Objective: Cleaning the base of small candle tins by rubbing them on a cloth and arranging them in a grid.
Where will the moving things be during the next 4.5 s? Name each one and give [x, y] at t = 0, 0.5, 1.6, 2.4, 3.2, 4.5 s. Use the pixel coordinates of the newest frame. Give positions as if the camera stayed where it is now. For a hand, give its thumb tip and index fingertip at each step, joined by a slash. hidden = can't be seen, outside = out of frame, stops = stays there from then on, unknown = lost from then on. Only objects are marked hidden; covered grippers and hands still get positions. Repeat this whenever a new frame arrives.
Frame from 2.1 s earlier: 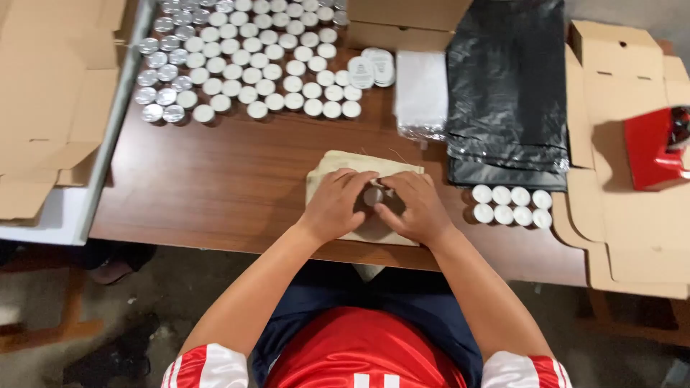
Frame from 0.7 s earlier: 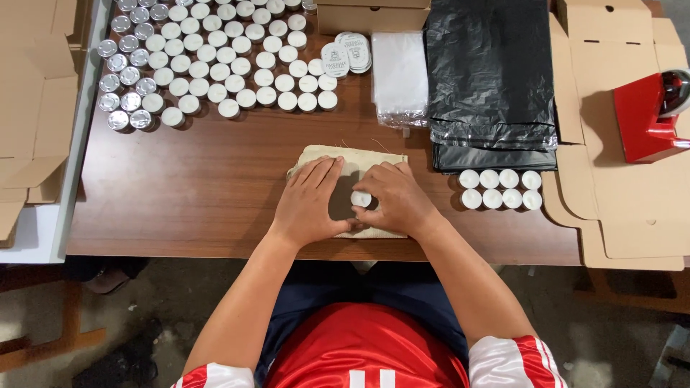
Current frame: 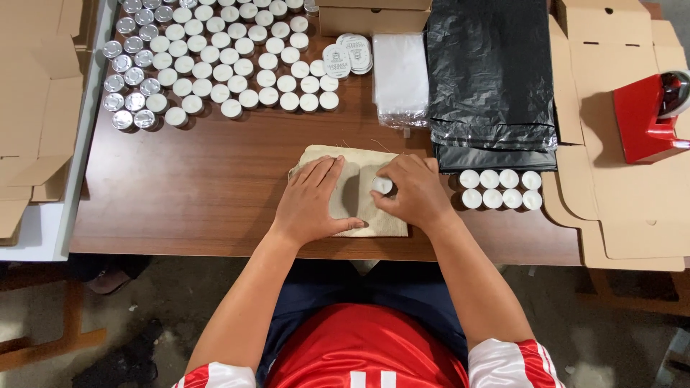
small white tealight candle tin: [383, 185] [367, 198] [371, 190] [366, 194] [363, 190] [367, 178]
right hand: [374, 190]/[380, 178] [361, 210]/[361, 191] [369, 199]/[367, 179] [362, 202]/[365, 184] [359, 201]/[364, 183] [367, 184]/[367, 169]

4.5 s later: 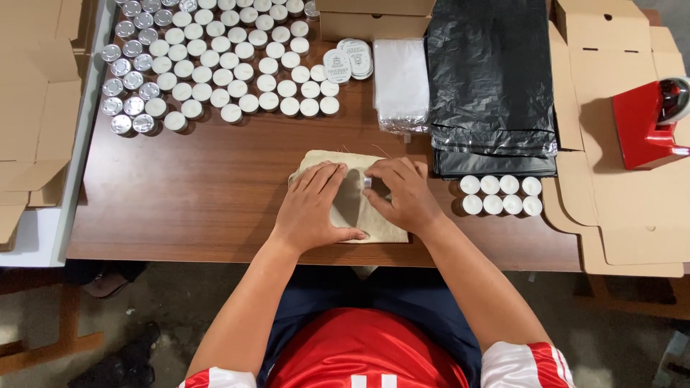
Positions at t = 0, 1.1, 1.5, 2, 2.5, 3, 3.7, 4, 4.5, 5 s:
small white tealight candle tin: [368, 183] [366, 196] [368, 184] [367, 181] [366, 186] [362, 201] [367, 188] [362, 194] [364, 185] [363, 183]
right hand: [368, 189]/[367, 175] [363, 207]/[367, 190] [367, 193]/[367, 172] [367, 186]/[369, 171] [365, 194]/[366, 178] [360, 212]/[360, 193] [367, 182]/[363, 178] [359, 206]/[360, 185] [361, 195]/[363, 174] [361, 191]/[365, 174]

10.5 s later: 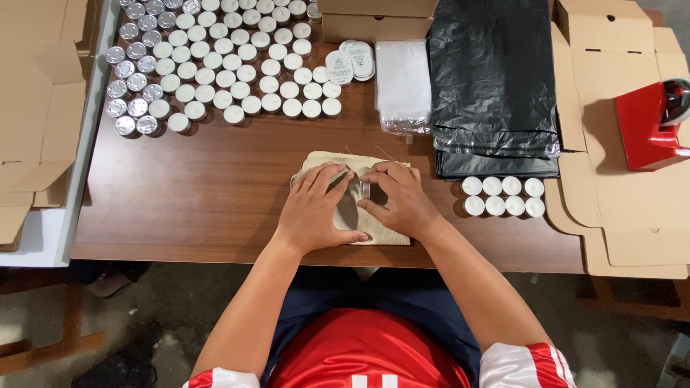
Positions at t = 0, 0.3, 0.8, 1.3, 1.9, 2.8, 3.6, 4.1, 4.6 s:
right hand: [359, 204]/[363, 181] [359, 206]/[362, 192] [360, 208]/[364, 191] [359, 204]/[365, 183] [369, 188]/[366, 185] [362, 204]/[366, 182] [361, 208]/[365, 188] [361, 207]/[367, 183] [365, 195]/[365, 179]

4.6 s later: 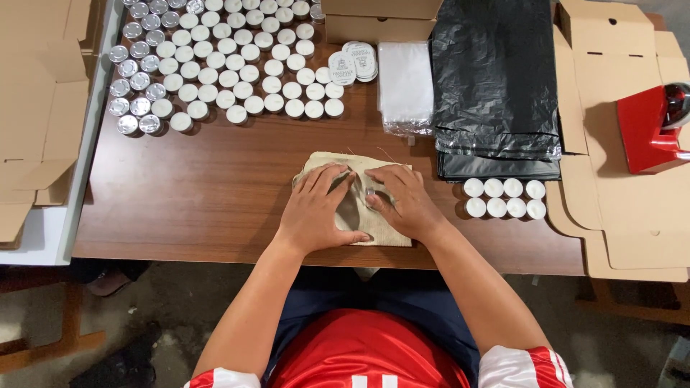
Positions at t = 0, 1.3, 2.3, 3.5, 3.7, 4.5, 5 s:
right hand: [367, 196]/[367, 180] [363, 210]/[360, 195] [362, 215]/[361, 197] [368, 205]/[370, 185] [366, 206]/[370, 194] [372, 194]/[371, 180] [367, 213]/[372, 200]

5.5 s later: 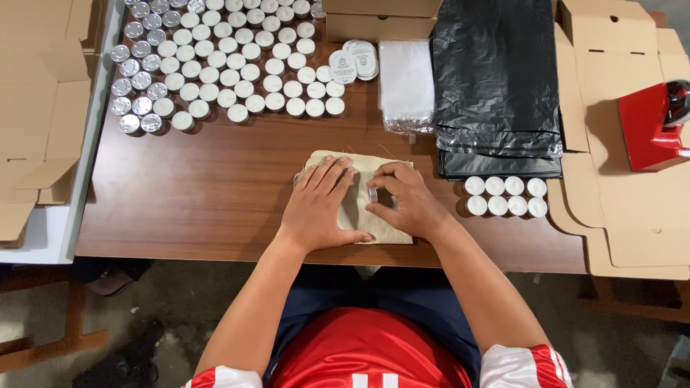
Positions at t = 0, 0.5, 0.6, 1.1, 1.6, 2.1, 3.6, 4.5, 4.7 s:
small white tealight candle tin: [373, 195] [416, 228] [422, 249] [396, 235] [547, 232] [544, 228] stops
small white tealight candle tin: [237, 113] [237, 113] [237, 113] [237, 113] [237, 113] [237, 113] [258, 144] [364, 196] [371, 190]
left hand: [371, 242]/[353, 169] [371, 242]/[352, 170] [372, 241]/[352, 170] [370, 243]/[353, 173] [371, 245]/[352, 173] [372, 242]/[353, 173] [271, 148]/[264, 135] [368, 238]/[352, 158] [368, 241]/[351, 158]
right hand: [367, 206]/[370, 187] [433, 250]/[406, 212] [445, 274]/[411, 234] [392, 250]/[385, 223] [531, 240]/[558, 233] [524, 238]/[557, 231] [365, 219]/[368, 200] [357, 205]/[354, 187] [365, 200]/[363, 183]

